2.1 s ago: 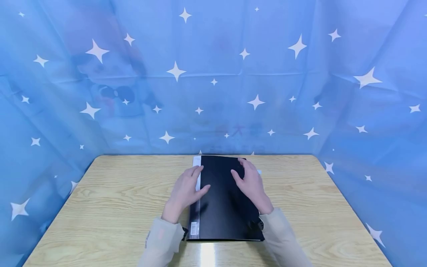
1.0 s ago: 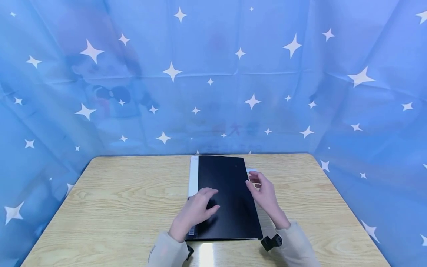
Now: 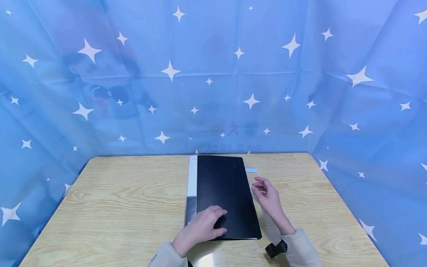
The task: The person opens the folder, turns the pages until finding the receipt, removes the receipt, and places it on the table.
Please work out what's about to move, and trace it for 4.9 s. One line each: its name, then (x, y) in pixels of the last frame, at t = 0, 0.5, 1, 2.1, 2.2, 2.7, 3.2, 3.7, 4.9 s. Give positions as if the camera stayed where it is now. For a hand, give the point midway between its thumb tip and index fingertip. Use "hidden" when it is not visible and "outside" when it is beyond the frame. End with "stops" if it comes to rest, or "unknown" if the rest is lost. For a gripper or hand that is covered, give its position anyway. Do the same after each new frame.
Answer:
black folder: (223, 197) (223, 197) (223, 196) (223, 192) (223, 189) (215, 183) (202, 179) (185, 181) (153, 187)
left hand: (231, 222) (232, 229) (230, 228) (228, 226) (226, 225) (214, 219) (202, 217) (183, 216) (135, 217)
right hand: (260, 184) (259, 187) (260, 189) (263, 186) (263, 186) (261, 186) (260, 186) (259, 185) (250, 179)

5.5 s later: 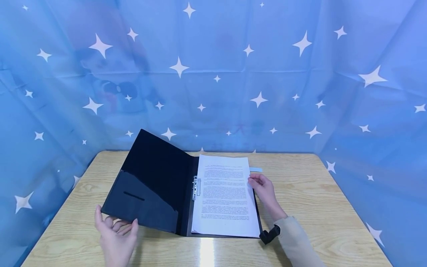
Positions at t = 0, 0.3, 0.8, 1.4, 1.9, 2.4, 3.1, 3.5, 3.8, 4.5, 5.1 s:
left hand: (122, 215) (118, 216) (109, 220) (104, 222) (106, 226) (105, 227) (107, 228) (107, 229) stops
right hand: (255, 178) (255, 178) (254, 176) (256, 170) (256, 163) (256, 157) (254, 155) (252, 156) (252, 155) (250, 156) (250, 159)

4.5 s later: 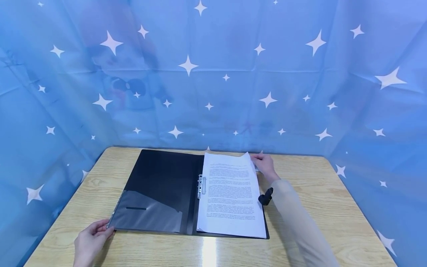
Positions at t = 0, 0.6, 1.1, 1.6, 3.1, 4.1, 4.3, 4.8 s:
printed white page: (230, 194) (231, 192) (230, 192) (230, 192) (228, 189) (220, 185) (217, 185) (210, 184)
left hand: (114, 226) (115, 227) (115, 226) (116, 226) (134, 221) (168, 213) (176, 211) (193, 207)
right hand: (257, 157) (256, 160) (258, 169) (259, 175) (255, 181) (234, 171) (228, 170) (216, 169)

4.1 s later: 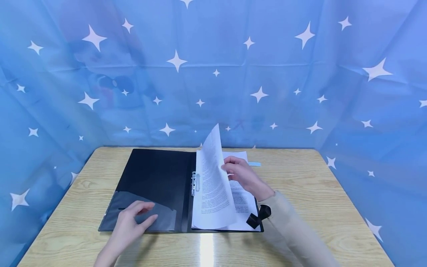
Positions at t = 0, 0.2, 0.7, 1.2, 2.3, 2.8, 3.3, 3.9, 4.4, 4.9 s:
printed white page: (213, 182) (210, 182) (203, 182) (197, 186) (192, 188) (183, 185) (176, 186) stops
left hand: (161, 212) (169, 210) (186, 205) (196, 205) (181, 208) (167, 206) (154, 206) (149, 210) stops
right hand: (227, 167) (221, 166) (209, 166) (196, 169) (189, 171) (196, 173) (205, 172) (219, 172) (229, 170) (239, 164)

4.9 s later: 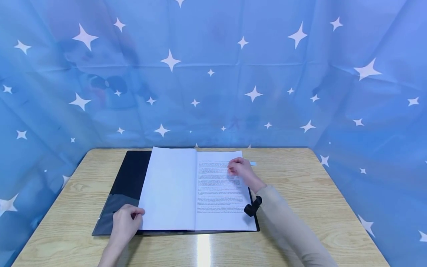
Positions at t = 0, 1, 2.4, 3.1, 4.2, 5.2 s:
right hand: (234, 164) (244, 149) (247, 146) (246, 147) (245, 154) (243, 166)

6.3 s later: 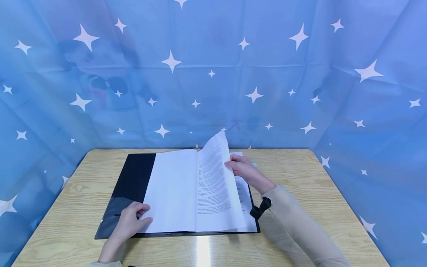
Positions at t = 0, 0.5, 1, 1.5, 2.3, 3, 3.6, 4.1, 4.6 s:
printed white page: (216, 185) (210, 183) (205, 182) (198, 183) (187, 187) (180, 187) (174, 188) (171, 189) (170, 190)
left hand: (155, 215) (156, 211) (164, 207) (172, 203) (175, 203) (163, 207) (155, 207) (150, 209) (149, 212)
right hand: (229, 162) (218, 160) (208, 160) (198, 162) (184, 166) (178, 167) (187, 167) (199, 164) (210, 162)

